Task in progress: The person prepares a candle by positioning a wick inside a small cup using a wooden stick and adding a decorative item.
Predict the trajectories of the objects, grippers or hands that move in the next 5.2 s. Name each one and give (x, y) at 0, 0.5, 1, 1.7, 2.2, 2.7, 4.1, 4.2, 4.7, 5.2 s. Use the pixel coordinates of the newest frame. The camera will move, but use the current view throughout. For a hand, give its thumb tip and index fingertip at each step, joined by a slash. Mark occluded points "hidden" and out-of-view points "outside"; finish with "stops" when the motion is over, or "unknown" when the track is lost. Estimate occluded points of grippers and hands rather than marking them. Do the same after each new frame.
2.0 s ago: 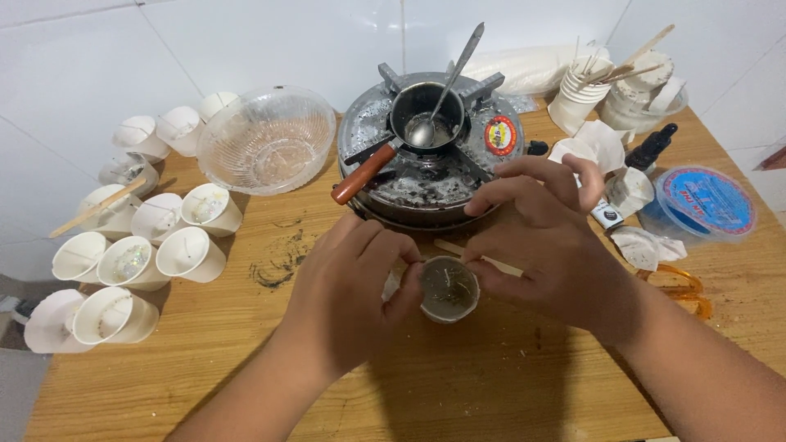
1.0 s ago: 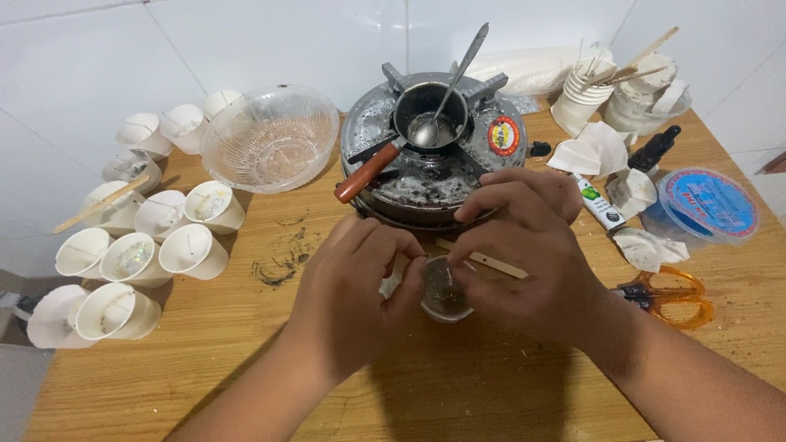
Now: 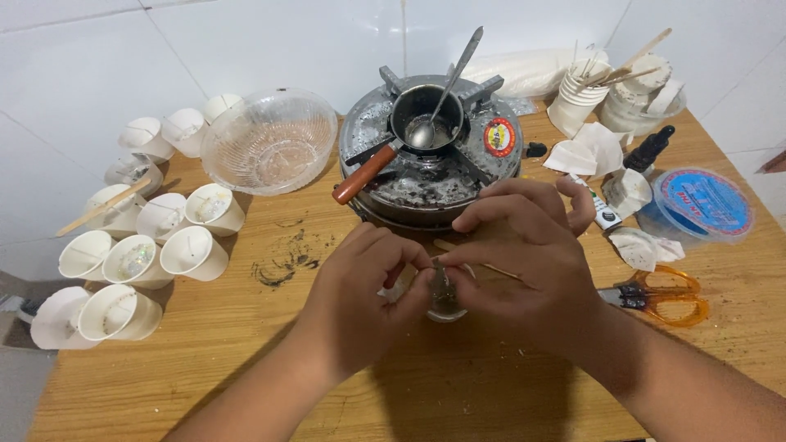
small clear bag of dried flowers: (394, 289) (404, 289) (392, 285) (381, 275) (384, 279) hidden hidden hidden hidden hidden
left hand: (428, 274)/(424, 278) (436, 279)/(431, 278) (421, 269)/(421, 271) (411, 257)/(406, 260) (415, 261)/(410, 265) (424, 266)/(418, 272) (433, 280)/(429, 281) (435, 278)/(430, 279) (412, 264)/(413, 270) (410, 261)/(410, 266)
right hand: (446, 260)/(446, 265) (453, 259)/(449, 272) (457, 256)/(457, 266) (428, 259)/(441, 261) (444, 252)/(446, 253) (453, 252)/(435, 268) (458, 271)/(456, 277) (455, 271)/(454, 278) (475, 229)/(470, 248) (447, 248)/(454, 257)

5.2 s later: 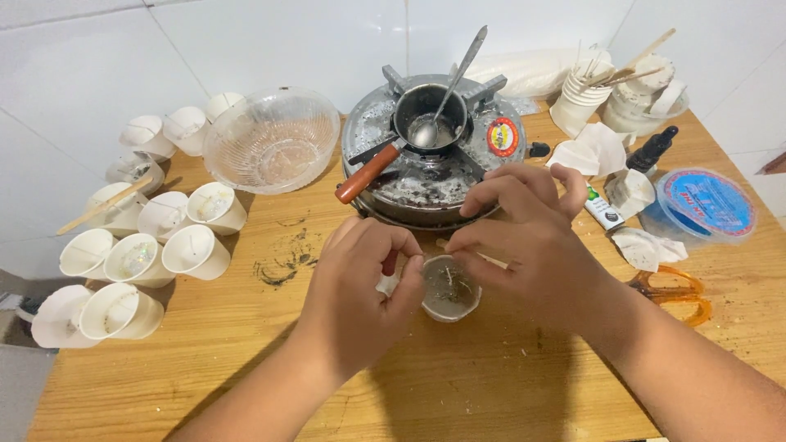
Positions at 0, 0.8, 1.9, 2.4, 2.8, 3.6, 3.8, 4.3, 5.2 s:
small clear bag of dried flowers: hidden (398, 290) (375, 288) (371, 289) (403, 305) (370, 270) (364, 268) (353, 258) (363, 244)
left hand: (414, 261)/(414, 266) (428, 268)/(431, 276) (378, 357)/(377, 251) (380, 359)/(398, 242) (409, 378)/(432, 252) (380, 328)/(397, 229) (371, 318)/(388, 225) (366, 296)/(369, 228) (373, 274)/(372, 203)
right hand: (451, 248)/(458, 257) (452, 257)/(454, 249) (460, 263)/(473, 273) (465, 261)/(475, 269) (459, 312)/(464, 320) (454, 350)/(431, 363) (456, 339)/(392, 337) (441, 337)/(406, 347) (447, 339)/(395, 331)

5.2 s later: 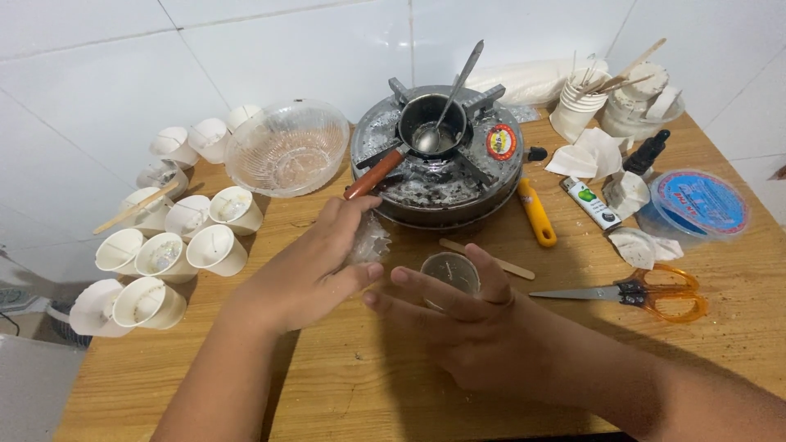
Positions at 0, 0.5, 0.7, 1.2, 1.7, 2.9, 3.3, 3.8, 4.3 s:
small clear bag of dried flowers: (370, 241) (382, 257) (413, 289) (421, 301) (415, 304) (471, 245) (501, 221) (566, 99) (534, 108)
left hand: (378, 267)/(379, 203) (395, 290)/(405, 216) (422, 329)/(437, 236) (446, 340)/(450, 261) (434, 349)/(442, 263) (439, 268)/(458, 248) (424, 264)/(440, 227) (397, 259)/(397, 225) (444, 317)/(422, 227)
right hand: (447, 328)/(399, 321) (453, 311)/(459, 318) (468, 286)/(471, 294) (445, 295)/(452, 302) (427, 302)/(435, 311) (497, 225)/(492, 224) (528, 207)/(557, 169) (601, 71)/(595, 71) (560, 98)/(573, 78)

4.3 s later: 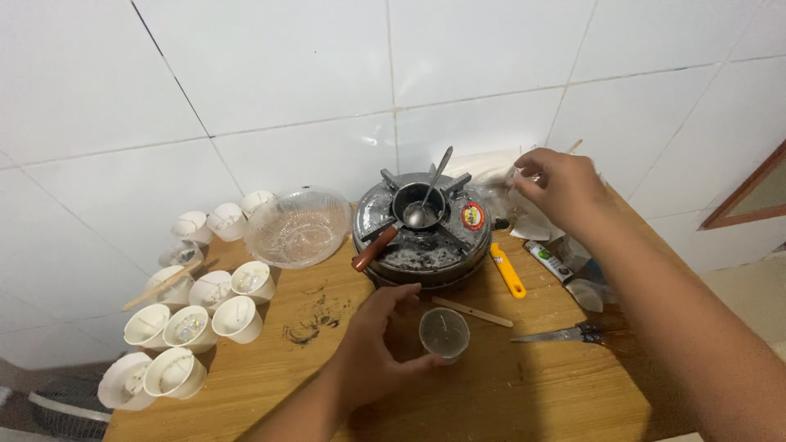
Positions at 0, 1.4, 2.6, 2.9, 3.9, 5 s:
small cup of melted wax with wick: (443, 334) (456, 338) (334, 337) (294, 353) (175, 236) (212, 234)
small clear bag of dried flowers: (495, 187) (494, 203) stops
left hand: (443, 360)/(419, 286) (464, 368)/(429, 285) (353, 362)/(328, 288) (315, 377)/(293, 303) (194, 252)/(151, 191) (219, 251)/(203, 194)
right hand: (512, 183)/(520, 169) (515, 238)/(514, 244) (485, 279)/(504, 286) (460, 308)/(464, 305) (329, 393)/(328, 365) (304, 304)/(317, 286)

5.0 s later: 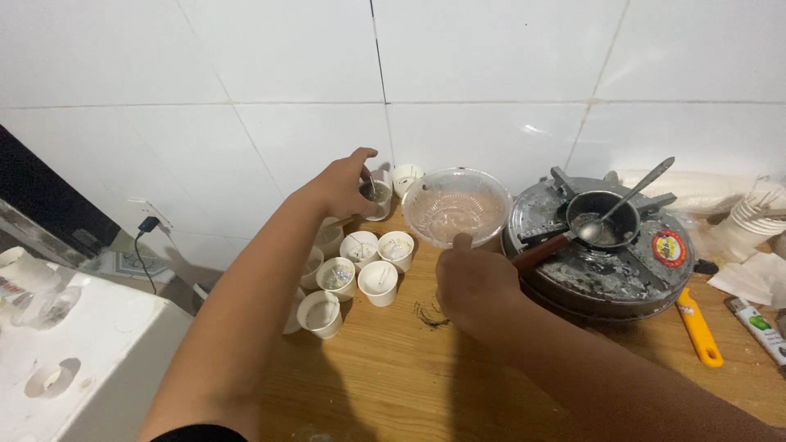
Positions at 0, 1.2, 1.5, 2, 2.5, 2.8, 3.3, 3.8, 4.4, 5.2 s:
small cup of melted wax with wick: (375, 198) (583, 367) (601, 378) (618, 387) stops
wooden stick with center hole: hidden (612, 350) (620, 365) (617, 366) (620, 372) (622, 349) (626, 348) (607, 365) (606, 371) (603, 380)
clear ribbed plastic bowl: (457, 207) (491, 212) stops
left hand: (376, 216)/(372, 158) (585, 398)/(621, 320) (594, 413)/(633, 331) (576, 339)/(580, 319) (562, 352)/(561, 344) (575, 344)/(577, 332) (610, 350)/(624, 329) (588, 364)/(584, 359) (587, 374)/(586, 368) (580, 380)/(582, 376)
right hand: (447, 291)/(461, 276) (669, 383)/(682, 387) (679, 387)/(678, 390) (671, 391)/(683, 392) (677, 390)/(673, 379) (684, 374)/(676, 363) (683, 366)/(704, 375) (677, 387)/(685, 387) (675, 391)/(684, 389) (675, 402)/(673, 397)

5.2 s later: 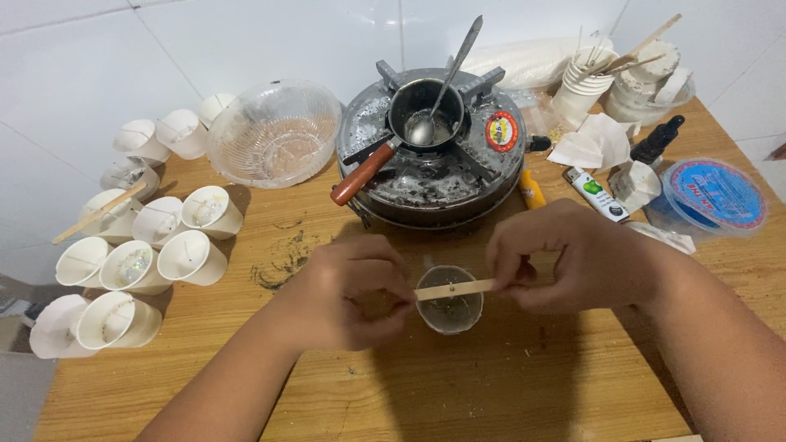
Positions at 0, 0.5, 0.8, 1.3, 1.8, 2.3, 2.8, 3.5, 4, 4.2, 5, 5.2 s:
left hand: (412, 305)/(410, 302) (412, 310)/(409, 308) (418, 320)/(412, 303) (459, 362)/(434, 283) (459, 358)/(441, 272) (460, 350)/(443, 273) (460, 347)/(445, 275) (421, 295)/(442, 280) (425, 292)/(444, 281) (460, 343)/(447, 270) (459, 349)/(449, 261) (461, 351)/(450, 260)
right hand: (505, 296)/(501, 292) (500, 299)/(500, 294) (498, 302)/(498, 297) (495, 300)/(490, 287) (500, 295)/(487, 293) (504, 295)/(485, 295) (507, 295)/(486, 295) (502, 293)/(483, 291) (498, 296)/(481, 293) (496, 290)/(481, 272) (495, 296)/(490, 289) (497, 298)/(489, 288)

